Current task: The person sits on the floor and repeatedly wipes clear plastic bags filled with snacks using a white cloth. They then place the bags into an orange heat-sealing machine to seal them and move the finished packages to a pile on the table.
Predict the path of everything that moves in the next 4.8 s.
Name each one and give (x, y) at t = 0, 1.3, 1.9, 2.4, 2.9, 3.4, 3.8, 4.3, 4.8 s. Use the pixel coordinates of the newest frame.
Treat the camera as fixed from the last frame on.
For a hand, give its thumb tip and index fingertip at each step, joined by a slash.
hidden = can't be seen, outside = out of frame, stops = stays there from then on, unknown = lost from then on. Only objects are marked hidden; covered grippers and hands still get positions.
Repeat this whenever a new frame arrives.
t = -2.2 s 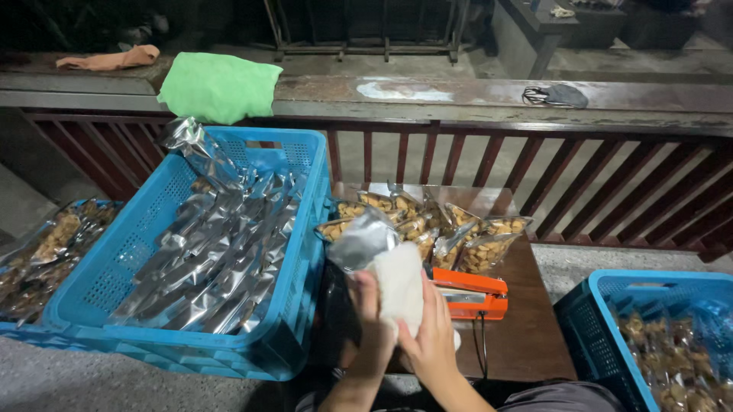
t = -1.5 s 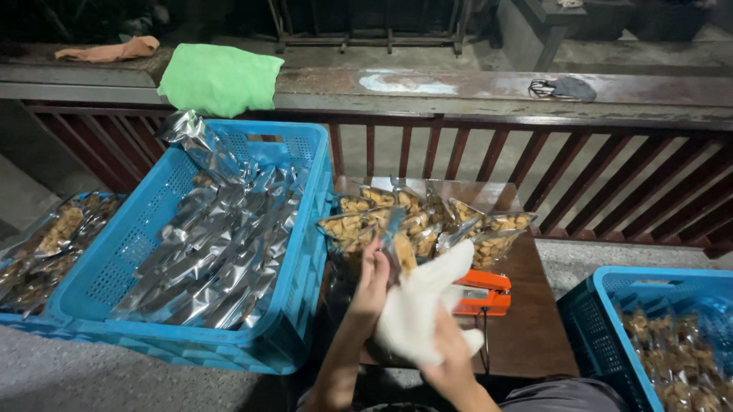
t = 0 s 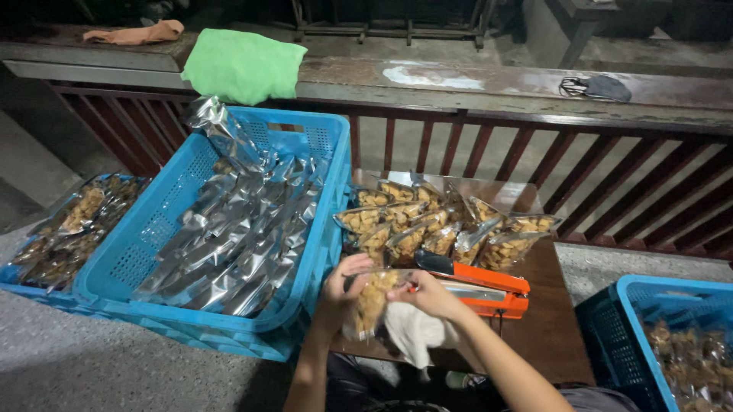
white cloth: (415, 330) (375, 298) (323, 256) (266, 213) (274, 207) (275, 209) (297, 179) (428, 297) (477, 326)
clear and foil snack bag: (369, 303) (348, 252) stops
clear and foil snack bag: (226, 135) (226, 135) (226, 135) (226, 135) (220, 131) (211, 124) (295, 239) (413, 348) (399, 353)
left hand: (369, 281)/(368, 269) (364, 274)/(369, 272) (281, 195)/(279, 187) (196, 136)/(196, 136) (183, 112)/(173, 118) (207, 113)/(204, 119) (340, 227)/(333, 216) (392, 285)/(384, 261) (385, 278)/(385, 284)
right hand: (389, 298)/(385, 287) (383, 269)/(377, 251) (337, 217)/(326, 211) (249, 155)/(242, 147) (256, 159)/(261, 147) (259, 154)/(254, 134) (331, 229)/(343, 207) (434, 322)/(429, 287) (501, 316)/(484, 293)

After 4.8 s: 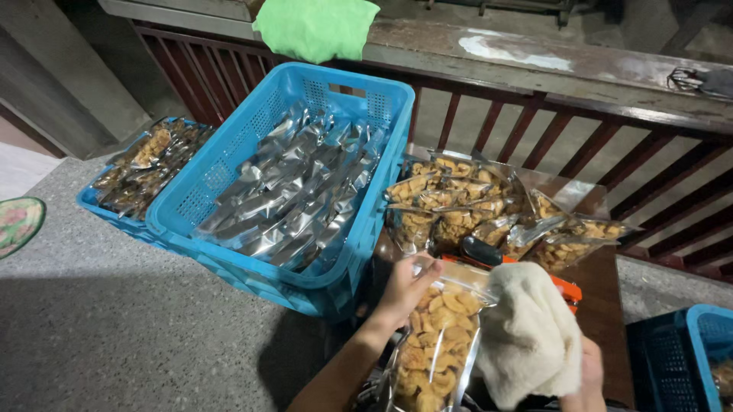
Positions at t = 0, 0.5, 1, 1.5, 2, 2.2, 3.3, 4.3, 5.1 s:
white cloth: (529, 332) (551, 322) (486, 325) (497, 305) (484, 298) (478, 298) (524, 309) (495, 290) (526, 269)
clear and foil snack bag: (438, 341) (439, 352) (435, 369) (447, 346) (437, 347) (430, 348) (448, 358) (443, 339) (434, 326)
large blue plastic crate: (292, 183) (292, 183) (292, 183) (289, 184) (281, 210) (278, 213) (271, 214) stops
left hand: (441, 265)/(438, 270) (461, 285)/(454, 280) (462, 296)/(467, 282) (357, 246)/(336, 267) (349, 298)/(321, 317) (368, 287)/(338, 275) (469, 280)/(474, 270) (447, 257)/(459, 243) (441, 249)/(447, 244)
right hand: (561, 328)/(542, 299) (526, 317)/(545, 274) (480, 308)/(481, 288) (500, 296)/(495, 270) (485, 286)/(484, 263) (482, 285)/(479, 259) (500, 312)/(511, 247) (486, 290)/(486, 254) (500, 277)/(504, 238)

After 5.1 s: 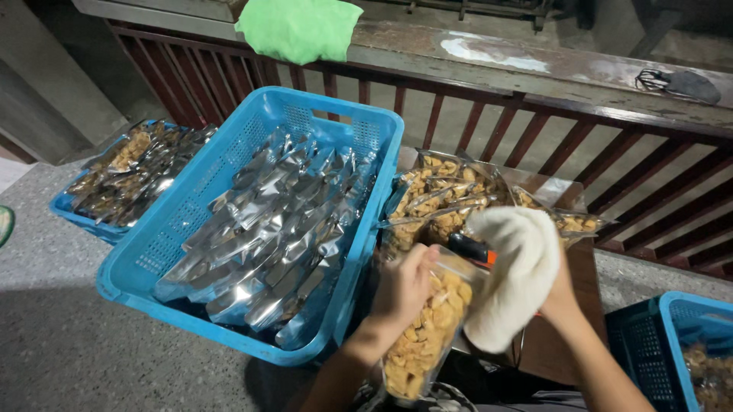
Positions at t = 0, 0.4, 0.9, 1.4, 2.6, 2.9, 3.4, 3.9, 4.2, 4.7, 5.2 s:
white cloth: (513, 272) (463, 310) (474, 295) (519, 291) (459, 308) (477, 293) (491, 328) (496, 341) (487, 311) (490, 327) (565, 360)
clear and foil snack bag: (426, 330) (410, 352) (430, 351) (449, 324) (423, 250) (438, 257) (432, 247) (449, 263) (455, 260) (461, 266) (517, 294)
left hand: (432, 256)/(437, 251) (448, 267)/(451, 266) (461, 278)/(462, 279) (447, 248)/(450, 250) (437, 275)/(424, 248) (452, 285)/(448, 254) (407, 249)/(433, 248) (433, 243)/(475, 251) (462, 286)/(464, 253) (464, 285)/(470, 259) (547, 278)/(557, 259)
right hand: (489, 281)/(491, 243) (474, 289)/(464, 266) (477, 302)/(471, 271) (501, 275)/(502, 256) (445, 302)/(465, 280) (456, 286)/(472, 264) (482, 291)/(496, 264) (473, 330)/(475, 299) (478, 271)/(496, 244) (469, 301)/(498, 265) (568, 340)/(578, 324)

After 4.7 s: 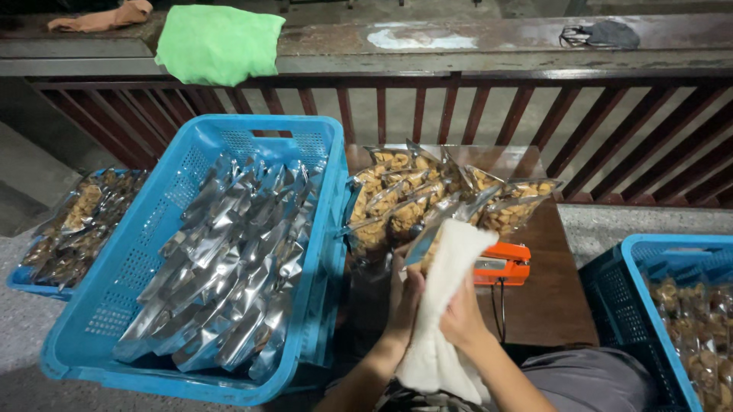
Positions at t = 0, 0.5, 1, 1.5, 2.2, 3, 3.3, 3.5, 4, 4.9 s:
white cloth: (444, 309) (532, 322) (562, 282) (556, 267) (512, 239) (335, 293) (352, 291) (327, 300) (351, 318) (478, 339)
clear and foil snack bag: (426, 252) (489, 266) (558, 234) (516, 221) (502, 212) stops
clear and foil snack bag: hidden hidden hidden hidden hidden hidden (272, 312) (282, 311) (242, 325) (422, 347)
left hand: (411, 275)/(418, 247) (494, 248)/(500, 229) (536, 222)/(555, 205) (487, 216)/(501, 203) (495, 239)/(489, 215) (269, 276)/(255, 265) (264, 353)/(267, 346) (271, 339)/(267, 328) (254, 265)/(252, 279) (421, 266)/(421, 262)
right hand: (421, 288)/(441, 248) (531, 302)/(538, 285) (565, 246)/(572, 234) (519, 237)/(528, 224) (516, 252)/(503, 228) (359, 263)/(354, 269) (374, 237)/(344, 243) (350, 263)/(322, 254) (316, 285)/(305, 243) (476, 289)/(470, 278)

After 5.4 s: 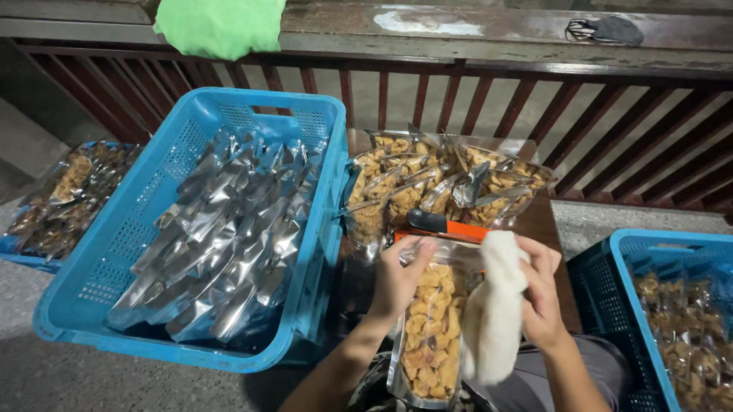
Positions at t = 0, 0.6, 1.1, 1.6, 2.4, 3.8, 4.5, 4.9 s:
white cloth: (496, 307) (481, 273) (472, 259) (450, 241) (466, 246) (446, 300) (477, 288) (431, 276)
clear and foil snack bag: (432, 324) (431, 327) (441, 335) (436, 328) (424, 313) (401, 314) (417, 282) (424, 215)
left hand: (432, 245)/(434, 243) (440, 245)/(440, 245) (445, 261)/(451, 249) (430, 235)/(438, 243) (419, 236)/(425, 239) (414, 241)/(420, 235) (388, 204)/(404, 207) (396, 185)/(378, 168)
right hand: (503, 294)/(501, 255) (483, 279)/(480, 260) (463, 276)/(469, 248) (450, 270)/(438, 247) (477, 258)/(466, 244) (451, 263)/(450, 242) (437, 235)/(432, 226) (429, 267)/(451, 232)

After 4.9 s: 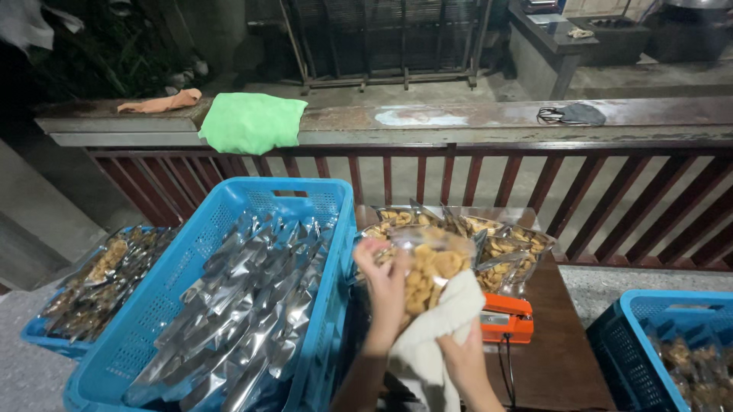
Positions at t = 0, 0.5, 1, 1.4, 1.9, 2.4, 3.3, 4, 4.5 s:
white cloth: (441, 338) (447, 282) (422, 308) (434, 334) (414, 329) (421, 289) (521, 359) (570, 343) (565, 324)
clear and foil snack bag: (426, 278) (419, 281) (381, 286) (365, 282) (376, 270) (396, 282) (567, 293) (542, 259) (541, 253)
left hand: (399, 253)/(383, 239) (428, 322)/(410, 281) (398, 305)/(378, 279) (329, 293)/(350, 283) (345, 273)/(371, 255) (387, 300)/(394, 285) (547, 305)/(552, 269) (533, 252)/(527, 235) (530, 244)/(527, 226)
right hand: (437, 329)/(455, 294) (433, 315)/(437, 282) (379, 318)/(394, 283) (439, 336)/(438, 303) (413, 378)/(401, 340) (400, 320)/(413, 277) (541, 319)/(546, 299) (545, 270)/(557, 253) (544, 263)/(554, 246)

